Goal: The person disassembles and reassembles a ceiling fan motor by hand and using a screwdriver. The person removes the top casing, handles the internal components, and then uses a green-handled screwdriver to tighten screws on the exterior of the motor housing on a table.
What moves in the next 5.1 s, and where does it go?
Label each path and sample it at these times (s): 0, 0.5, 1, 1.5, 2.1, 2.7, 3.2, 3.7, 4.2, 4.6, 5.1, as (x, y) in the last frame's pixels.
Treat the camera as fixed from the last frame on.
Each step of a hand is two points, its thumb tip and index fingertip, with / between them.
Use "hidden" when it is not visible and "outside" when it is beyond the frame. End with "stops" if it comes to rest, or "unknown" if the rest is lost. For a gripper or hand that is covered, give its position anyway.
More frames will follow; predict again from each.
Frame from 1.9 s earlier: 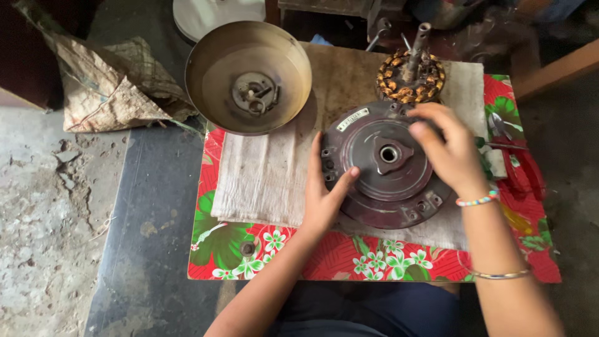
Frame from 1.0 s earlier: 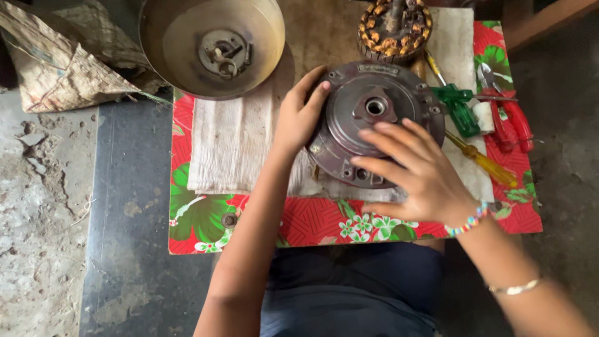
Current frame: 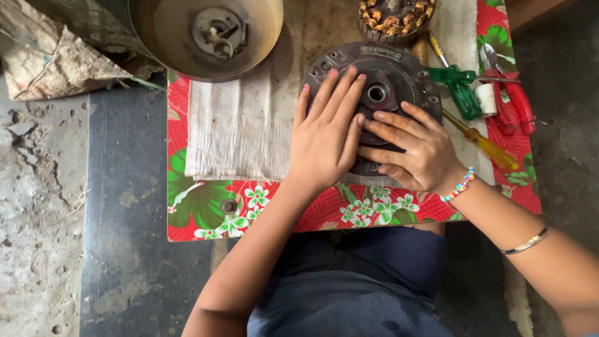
maroon fan motor top cover: (372, 107) (370, 107) (375, 108) (373, 109) (376, 104) (372, 22) (369, 25) (366, 29) (363, 20) (357, 102) (362, 104)
left hand: (359, 117)/(359, 74) (357, 123)/(357, 77) (344, 149)/(342, 98) (327, 126)/(301, 89) (318, 122)/(295, 88) (324, 78)/(274, 39) (328, 83)/(281, 55) (317, 87)/(270, 57) (311, 87)/(295, 59) (271, 130)/(239, 94) (351, 103)/(317, 58)
right hand: (375, 169)/(359, 151) (376, 169)/(360, 151) (404, 167)/(391, 131) (398, 171)/(399, 118) (427, 128)/(415, 96) (402, 26)/outside (407, 33)/outside (404, 43)/(396, 6) (393, 27)/outside (382, 156)/(376, 104) (369, 95)/(385, 48)

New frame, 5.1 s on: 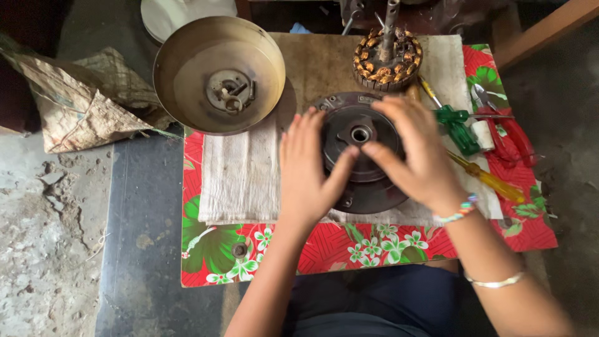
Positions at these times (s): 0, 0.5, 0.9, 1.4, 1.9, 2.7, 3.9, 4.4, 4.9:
maroon fan motor top cover: (360, 153) (356, 151) (359, 158) (354, 157) (360, 149) (362, 153) (371, 156) (375, 158) (367, 154)
yellow-handled screwdriver: (479, 173) (479, 173) (479, 173) (479, 173) (479, 173) (479, 173) hidden (476, 127) (406, 103)
small metal screw: (239, 89) (239, 89) (239, 89) (236, 90) (351, 152) (337, 196) hidden hidden hidden
left hand: (350, 152)/(318, 114) (356, 160)/(324, 117) (356, 164)/(322, 121) (350, 165)/(317, 127) (319, 169)/(310, 139) (317, 172)/(300, 143) (407, 274)/(346, 202) (337, 235)/(317, 194) (299, 152)/(301, 136)
right hand: (366, 145)/(377, 104) (369, 149)/(372, 117) (280, 85)/(264, 85) (247, 93)/(239, 91) (358, 159)/(346, 138) (341, 196)/(336, 185) (448, 156)/(449, 141) (472, 130)/(468, 117) (342, 147)/(341, 146)

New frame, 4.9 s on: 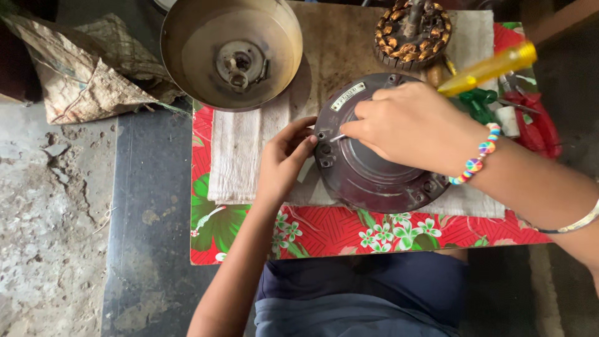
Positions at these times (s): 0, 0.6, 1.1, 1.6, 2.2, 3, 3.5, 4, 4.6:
yellow-handled screwdriver: (447, 90) (430, 91) (406, 99) (385, 83) (408, 96) (407, 136) (371, 99) (254, 104) (367, 83)
green-handled screwdriver: (484, 96) (484, 96) (484, 96) (484, 96) (484, 96) (484, 96) (484, 96) (486, 97) (582, 24)
left hand: (314, 138)/(317, 121) (312, 139)/(314, 120) (313, 144)/(311, 123) (317, 150)/(312, 126) (316, 151)/(312, 126) (312, 149)/(314, 129) (313, 136)/(320, 111) (297, 96)/(304, 66) (360, 92)/(384, 65)
right hand: (363, 135)/(362, 133) (349, 143)/(356, 138) (333, 146)/(343, 147) (343, 149)/(352, 144) (340, 152)/(348, 148) (344, 169)/(350, 158) (340, 166)/(346, 155) (488, 89)/(479, 82) (576, 59)/(567, 71)

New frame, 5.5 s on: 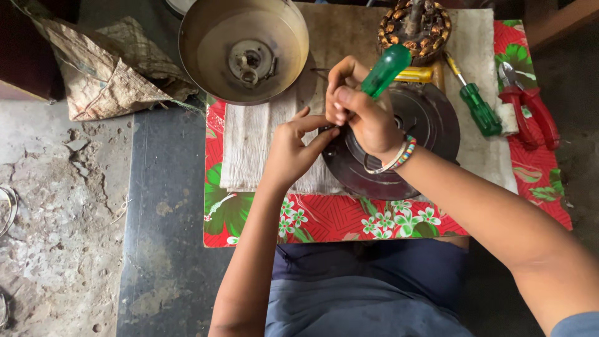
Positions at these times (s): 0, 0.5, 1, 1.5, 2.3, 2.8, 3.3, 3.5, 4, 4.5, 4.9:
green-handled screwdriver: (377, 82) (388, 81) (393, 90) (392, 94) (413, 136) (402, 96) (359, 94) (356, 82) (367, 89) (373, 96) (366, 85)
left hand: (336, 132)/(338, 121) (325, 136)/(330, 111) (317, 140)/(312, 96) (317, 141)/(318, 103) (316, 143)/(324, 113) (316, 144)/(293, 95) (315, 136)/(302, 100) (317, 135)/(303, 104) (316, 140)/(311, 106) stops
right hand: (337, 90)/(336, 88) (364, 63)/(363, 87) (370, 69)/(374, 98) (372, 77)/(372, 104) (389, 121)/(382, 140) (373, 83)/(375, 114) (338, 115)/(342, 132) (338, 97)/(318, 61) (340, 108)/(343, 88) (367, 113)/(345, 88) (352, 113)/(332, 106)

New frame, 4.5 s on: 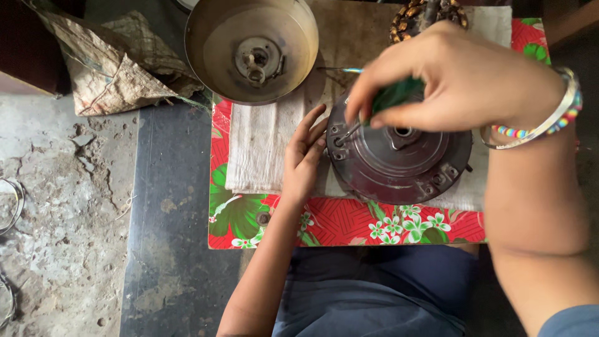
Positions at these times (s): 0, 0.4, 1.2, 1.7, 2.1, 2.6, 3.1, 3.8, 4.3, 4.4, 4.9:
green-handled screwdriver: (386, 99) (377, 88) (388, 99) (378, 86) (377, 102) (374, 106) (399, 102) (491, 109) stops
left hand: (323, 143)/(320, 106) (323, 140)/(319, 105) (323, 141)/(324, 108) (324, 139)/(324, 108) (324, 138)/(322, 106) (326, 138)/(324, 108) (328, 138)/(322, 109) (345, 138)/(328, 105) (338, 138)/(328, 104) (340, 137)/(328, 103) (377, 151)/(379, 106)
right hand: (378, 117)/(355, 91) (362, 120)/(340, 111) (394, 102)/(368, 64) (383, 112)/(351, 86) (370, 94)/(374, 79) (403, 106)/(363, 101) (436, 103)/(413, 95) (535, 131)/(542, 111) (446, 107)/(436, 94) (448, 110)/(438, 95) (460, 101)/(457, 83)

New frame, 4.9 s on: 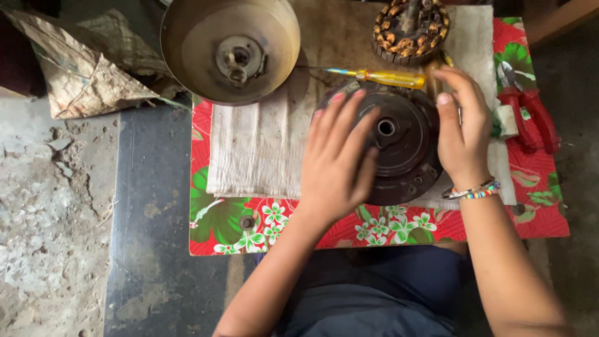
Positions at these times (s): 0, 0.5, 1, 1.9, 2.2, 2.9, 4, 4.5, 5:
maroon fan motor top cover: (378, 142) (370, 135) (361, 132) (367, 129) (368, 134) (375, 134) (374, 131) (371, 133) (369, 137)
small metal screw: (262, 64) (262, 64) (251, 52) hidden hidden (441, 166) hidden hidden hidden
left hand: (356, 150)/(356, 104) (411, 151)/(394, 98) (396, 159)/(394, 119) (398, 160)/(400, 107) (393, 138)/(393, 109) (400, 136)/(407, 106) (401, 128)/(407, 107) (398, 129)/(400, 107) (396, 142)/(400, 124)
right hand: (438, 97)/(434, 79) (403, 38)/(397, 28) (266, 56)/(251, 48) (236, 28)/(228, 11) (332, 16)/(323, 4) (448, 168)/(454, 156) (435, 173)/(423, 176) (432, 165)/(423, 174) (424, 181)/(421, 190)

